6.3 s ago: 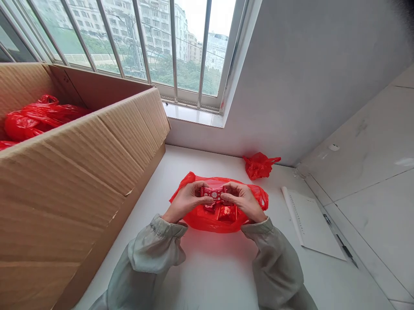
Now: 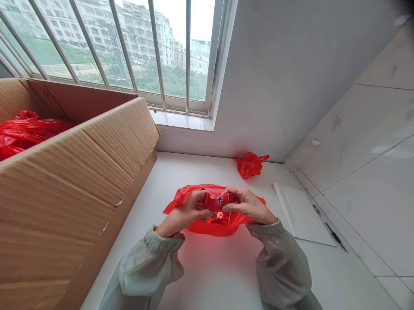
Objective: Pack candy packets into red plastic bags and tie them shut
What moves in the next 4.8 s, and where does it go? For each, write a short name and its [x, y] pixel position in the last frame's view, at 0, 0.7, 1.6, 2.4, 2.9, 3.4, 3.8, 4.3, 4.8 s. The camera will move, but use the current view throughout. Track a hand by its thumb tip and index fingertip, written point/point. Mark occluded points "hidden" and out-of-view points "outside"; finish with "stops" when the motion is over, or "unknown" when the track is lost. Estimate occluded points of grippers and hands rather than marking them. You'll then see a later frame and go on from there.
red candy packet with gold lettering: [221, 216] hidden [219, 204] [224, 206] [223, 203] [228, 215] [219, 199] [225, 210] [223, 208]
left hand: [217, 213]/[221, 205] [206, 203]/[213, 199] [220, 208]/[218, 199] [222, 199]/[219, 202] [218, 194]/[220, 204] unknown
right hand: [223, 209]/[222, 205] [218, 204]/[217, 195] [218, 212]/[220, 203] [231, 198]/[231, 202] [232, 195]/[237, 201] [228, 199]/[232, 205] [236, 191]/[231, 198] [230, 202]/[231, 205] [231, 196]/[228, 191]

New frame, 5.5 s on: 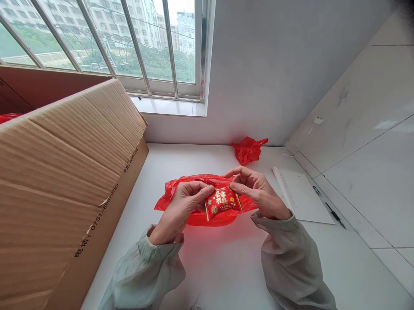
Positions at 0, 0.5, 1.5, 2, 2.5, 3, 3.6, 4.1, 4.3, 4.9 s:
red candy packet with gold lettering: [223, 201] [224, 201] [229, 198] [229, 199] [222, 191] [222, 193] [222, 197] stops
left hand: [217, 185]/[214, 199] [217, 185]/[211, 201] [224, 200]/[224, 193] [227, 220]/[229, 192] [224, 206]/[226, 188] [222, 207]/[223, 192] [215, 185]/[211, 205] [213, 183]/[211, 204] [213, 184]/[209, 203] [221, 192]/[223, 192]
right hand: [229, 184]/[225, 180] [230, 184]/[226, 180] [233, 181]/[230, 176] [234, 181]/[230, 175] [234, 191]/[229, 175] [236, 193]/[230, 173] [232, 186]/[236, 189] [227, 186]/[227, 185] [228, 186]/[233, 191] [226, 190]/[231, 195]

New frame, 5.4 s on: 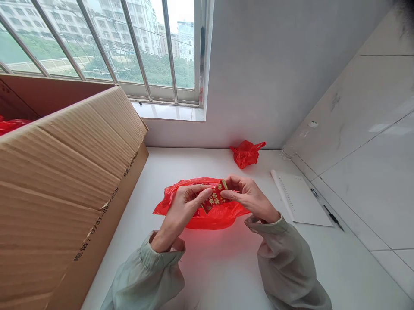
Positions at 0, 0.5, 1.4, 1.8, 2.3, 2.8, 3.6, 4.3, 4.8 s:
red plastic bag: [206, 209] [206, 209] [206, 209] [207, 206] [210, 207] [214, 219] [216, 216] [231, 227] [229, 239]
red candy packet with gold lettering: [215, 196] [214, 194] [202, 210] [197, 215] [197, 215] hidden hidden hidden hidden
left hand: [215, 187]/[218, 197] [214, 189]/[217, 193] [186, 196]/[188, 195] [166, 203]/[160, 207] [174, 183]/[170, 197] [198, 170]/[197, 150] [181, 237]/[182, 164] [227, 227]/[225, 196] [230, 222]/[219, 241]
right hand: [220, 192]/[222, 193] [215, 195]/[216, 192] [212, 204]/[204, 196] [236, 189]/[232, 179] [247, 180]/[243, 165] [267, 190]/[268, 158] [263, 202]/[249, 193] [241, 220]/[230, 214] [244, 206]/[229, 191]

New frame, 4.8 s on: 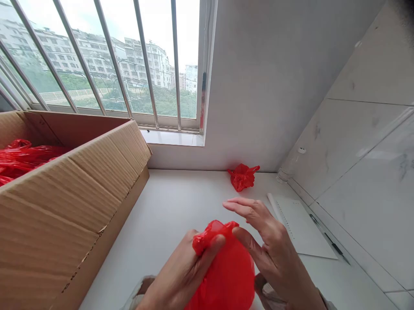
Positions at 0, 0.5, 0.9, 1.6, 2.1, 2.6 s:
red plastic bag: [223, 267] [212, 264] [205, 264] [209, 262] [200, 266] [198, 272]
left hand: [223, 247]/[212, 266] [204, 219]/[229, 225] [215, 222]/[208, 232] [209, 228]/[218, 235] [193, 248]/[199, 259] [156, 281]/[171, 290]
right hand: [234, 230]/[221, 216] [234, 225]/[238, 230] [232, 242]/[230, 251] [220, 233]/[204, 231] [222, 233]/[214, 232] [234, 235]/[231, 237]

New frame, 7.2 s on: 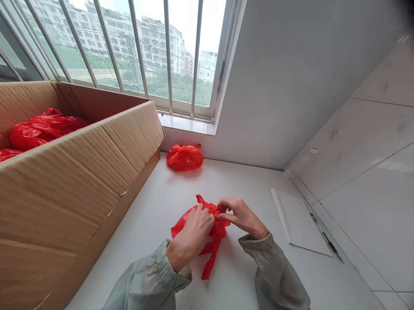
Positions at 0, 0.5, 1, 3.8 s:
red plastic bag: [204, 229] [208, 210] [208, 210] [209, 215]
left hand: [206, 230]/[207, 232] [178, 212]/[177, 212] unknown
right hand: [219, 216]/[219, 217] [243, 205]/[242, 208] [222, 206]/[220, 209] [228, 223]/[223, 225]

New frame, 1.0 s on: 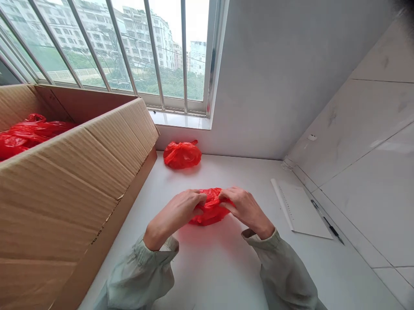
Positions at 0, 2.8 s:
right hand: [223, 201]/[221, 205] [231, 217]/[225, 220]

